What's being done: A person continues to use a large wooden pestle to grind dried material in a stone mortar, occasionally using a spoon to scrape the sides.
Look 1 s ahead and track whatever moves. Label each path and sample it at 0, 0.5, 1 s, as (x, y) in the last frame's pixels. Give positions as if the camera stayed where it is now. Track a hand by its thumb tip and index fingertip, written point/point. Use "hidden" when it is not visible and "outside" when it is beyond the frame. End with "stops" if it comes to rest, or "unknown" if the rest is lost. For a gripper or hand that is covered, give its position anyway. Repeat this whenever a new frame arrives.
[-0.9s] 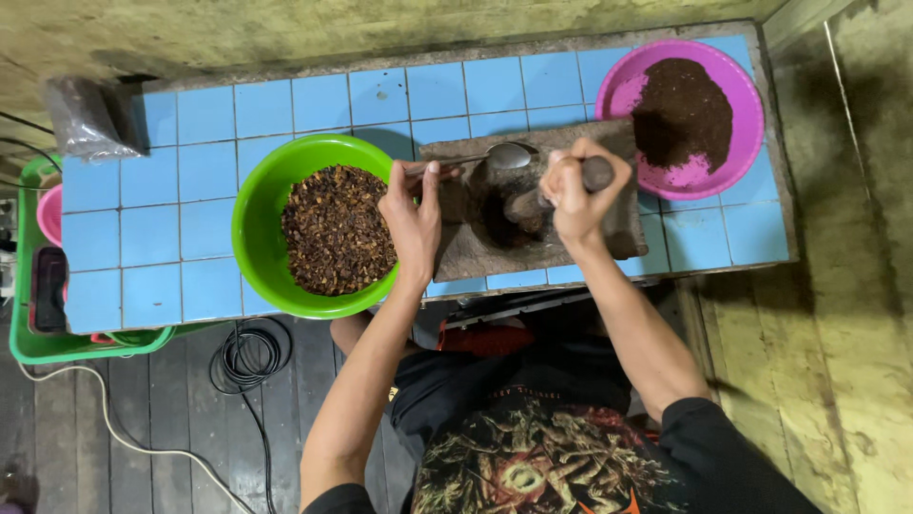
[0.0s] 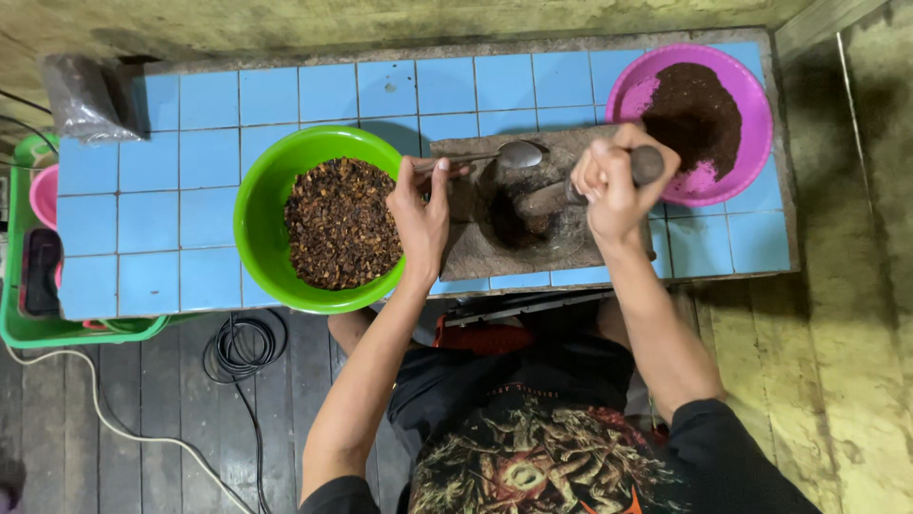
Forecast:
large wooden pestle: (589, 184) (568, 195) (579, 194)
right hand: (594, 141)/(602, 184) (560, 159)/(570, 195) (582, 161)/(586, 200)

